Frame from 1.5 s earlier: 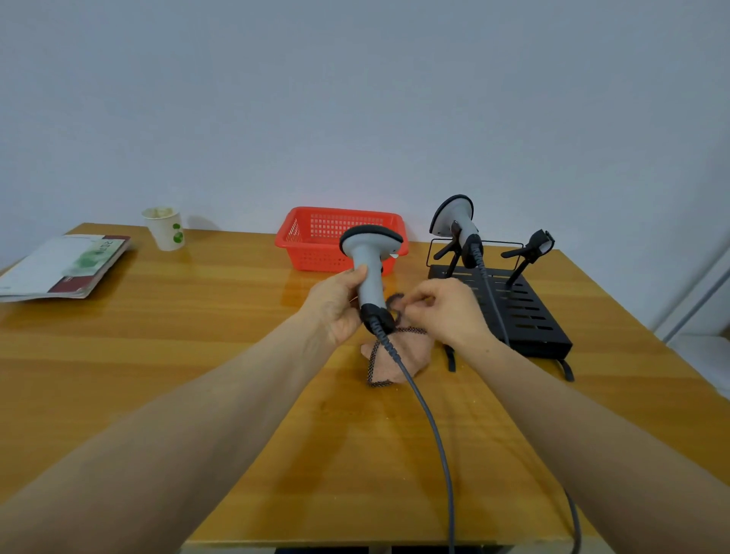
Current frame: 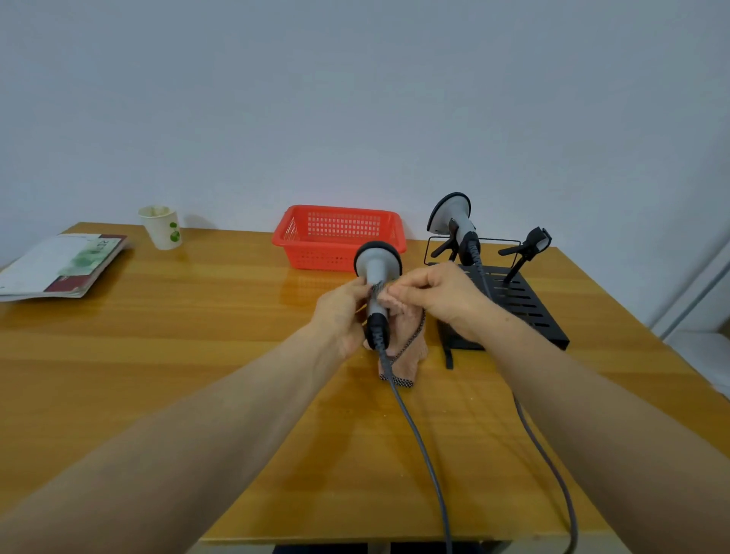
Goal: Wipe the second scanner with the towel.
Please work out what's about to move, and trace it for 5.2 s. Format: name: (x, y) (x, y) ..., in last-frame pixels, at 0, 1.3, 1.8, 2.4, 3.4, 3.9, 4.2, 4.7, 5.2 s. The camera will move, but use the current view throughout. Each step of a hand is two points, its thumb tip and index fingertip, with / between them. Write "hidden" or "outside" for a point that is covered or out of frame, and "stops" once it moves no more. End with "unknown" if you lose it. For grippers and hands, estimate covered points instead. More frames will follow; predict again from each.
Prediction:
gray and black barcode scanner: (376, 283) (363, 286) (366, 277) (370, 276) (357, 260) (355, 260) (355, 260) (360, 261) (365, 255)
pink towel with checkered trim: (403, 339) (398, 329) (397, 328) (401, 324) (395, 353) (386, 351) (389, 345) (390, 357) (394, 345)
left hand: (375, 289)/(381, 283) (375, 278)/(376, 284) (370, 269)/(380, 280) (365, 279)/(378, 291) (354, 261)/(362, 277) (355, 259)/(367, 277) (352, 259)/(362, 275) (356, 259)/(364, 275) (361, 252)/(371, 268)
right hand: (388, 288)/(385, 289) (376, 266)/(373, 257) (390, 262)/(384, 254) (403, 269)/(402, 255) (386, 318)/(378, 314) (377, 317)/(364, 309) (390, 305)/(375, 299) (388, 321)/(375, 322) (389, 303)/(375, 298)

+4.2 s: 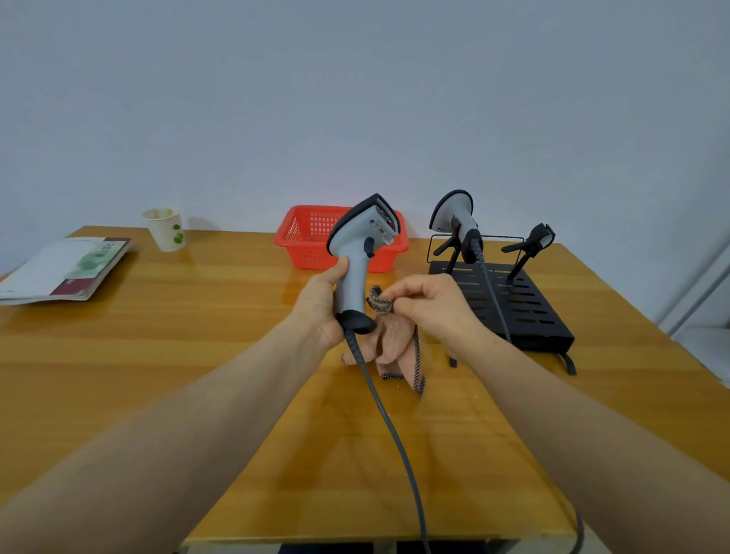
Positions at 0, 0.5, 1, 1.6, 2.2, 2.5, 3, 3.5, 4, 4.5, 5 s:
gray and black barcode scanner: (357, 259) (362, 260) (366, 254) (363, 259) (360, 259) (358, 258) (363, 253) (389, 261) (361, 267) (370, 272) (366, 265)
pink towel with checkered trim: (391, 344) (393, 356) (397, 344) (394, 367) (378, 357) (375, 365) (386, 362) (379, 368) (388, 361) (401, 311) (399, 335)
left hand: (354, 258)/(364, 274) (358, 258)/(366, 274) (363, 251)/(373, 267) (360, 258)/(365, 273) (359, 258)/(377, 278) (353, 259)/(362, 278) (359, 257)/(371, 272) (390, 265)/(382, 262) (372, 288)/(376, 281) (374, 279)/(388, 283) (364, 269)/(385, 278)
right hand: (392, 304)/(377, 298) (390, 320)/(377, 321) (391, 301)/(377, 296) (387, 352)/(375, 326) (365, 303)/(358, 296) (386, 322)/(375, 327) (393, 311)/(388, 315) (374, 320)/(386, 308) (391, 304)/(399, 297) (389, 245)/(393, 237) (380, 281)/(370, 270)

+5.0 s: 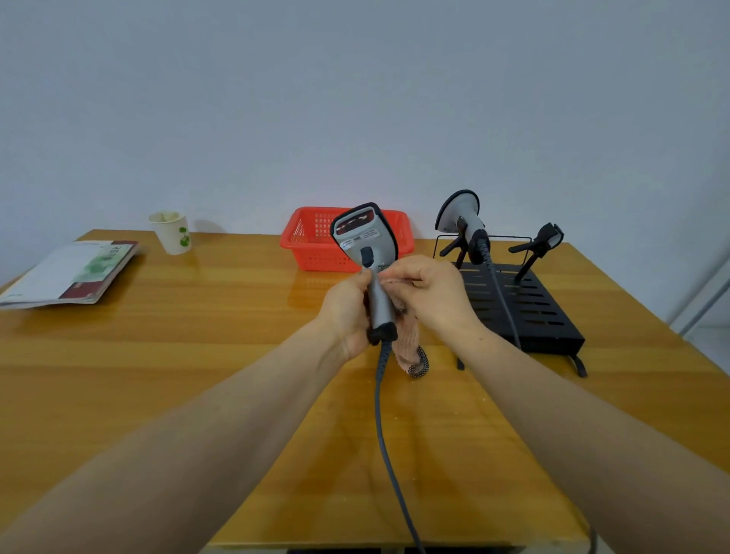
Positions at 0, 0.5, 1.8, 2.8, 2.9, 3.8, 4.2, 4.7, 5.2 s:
gray and black barcode scanner: (372, 266) (357, 274) (387, 270) (383, 272) (385, 272) (365, 274) (358, 268) (368, 278) (386, 287)
pink towel with checkered trim: (406, 337) (403, 347) (415, 328) (414, 329) (413, 331) (404, 360) (398, 361) (408, 362) (426, 350)
left hand: (371, 271)/(392, 279) (357, 271)/(381, 289) (402, 305)/(407, 268) (398, 305)/(399, 267) (393, 304)/(404, 272) (381, 281)/(381, 282) (374, 266)/(382, 281) (370, 274)/(378, 280) (388, 283)/(398, 284)
right hand: (387, 283)/(377, 271) (392, 319)/(375, 319) (405, 263)/(394, 257) (412, 272)/(400, 263) (400, 271)/(392, 258) (387, 321)/(371, 327) (384, 316)/(372, 316) (383, 316)/(376, 305) (396, 264)/(401, 264)

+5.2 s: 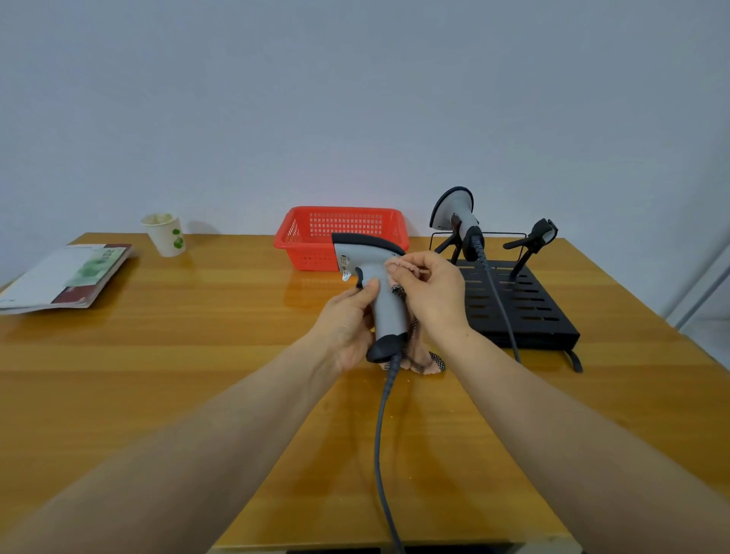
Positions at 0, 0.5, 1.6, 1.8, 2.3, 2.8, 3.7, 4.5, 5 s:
gray and black barcode scanner: (380, 286) (386, 283) (379, 289) (380, 292) (364, 299) (363, 300) (358, 301) (363, 306) (362, 305)
pink towel with checkered trim: (420, 348) (418, 335) (422, 320) (421, 337) (406, 341) (406, 329) (408, 297) (410, 316) (408, 316)
left hand: (381, 282)/(391, 283) (382, 276)/(397, 284) (377, 283)/(390, 287) (375, 285)/(389, 282) (375, 256)/(399, 282) (362, 261)/(387, 286) (331, 271)/(386, 313) (339, 275)/(385, 322) (340, 271)/(383, 320)
right hand: (389, 262)/(394, 262) (414, 272)/(410, 272) (415, 266)/(409, 258) (397, 276)/(389, 265) (376, 274)/(368, 268) (368, 273)/(364, 268) (399, 241)/(396, 233) (394, 259)/(381, 256) (384, 258)/(396, 250)

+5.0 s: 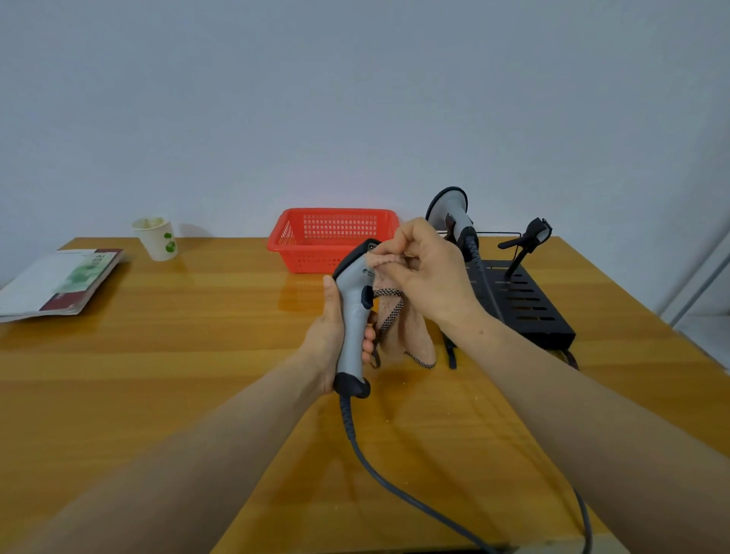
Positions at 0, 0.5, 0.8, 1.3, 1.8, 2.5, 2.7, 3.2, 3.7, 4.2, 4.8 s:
gray and black barcode scanner: (356, 308) (353, 304) (352, 304) (355, 306) (355, 305) (352, 303) (351, 303) (353, 306) (330, 292) (334, 286) (346, 295)
pink towel with checkered trim: (401, 320) (408, 323) (413, 321) (409, 306) (409, 323) (418, 325) (415, 325) (406, 324) (408, 320) (415, 317) (393, 324)
left hand: (333, 275)/(377, 324) (328, 271)/(375, 319) (327, 269)/(374, 317) (332, 270)/(376, 319) (332, 268)/(375, 317) (328, 264)/(369, 316) (326, 264)/(368, 317) (332, 266)/(368, 322) (300, 259)/(350, 305) (306, 254)/(354, 300) (320, 257)/(367, 309)
right hand: (377, 261)/(389, 253) (412, 277)/(395, 267) (422, 284)/(400, 272) (399, 241)/(400, 238) (384, 284)/(379, 244) (405, 276)/(394, 262) (401, 267)/(390, 264) (402, 274)/(383, 267) (406, 267)/(407, 262) (399, 235)/(401, 223) (394, 263)/(380, 231)

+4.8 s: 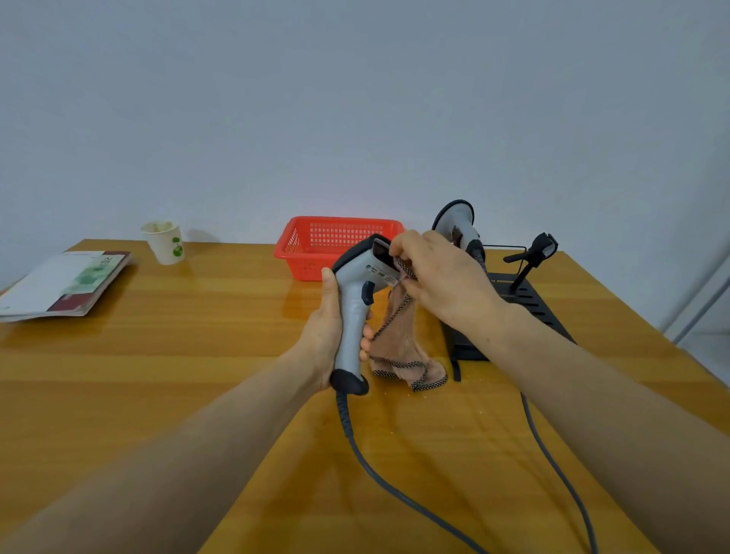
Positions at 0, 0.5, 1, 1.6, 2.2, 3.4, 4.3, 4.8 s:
pink towel with checkered trim: (400, 335) (408, 331) (402, 331) (402, 329) (412, 329) (404, 325) (415, 329) (415, 333)
left hand: (330, 267)/(375, 319) (338, 268)/(381, 323) (344, 272)/(366, 325) (345, 270)/(365, 324) (340, 264)/(371, 320) (326, 262)/(368, 318) (342, 264)/(378, 325) (347, 264)/(380, 322)
right hand: (403, 274)/(390, 242) (409, 277)/(404, 245) (395, 286)/(404, 255) (409, 263)/(408, 257) (419, 261)/(408, 243) (416, 268)/(424, 241) (423, 268)/(415, 257) (415, 284)/(415, 257)

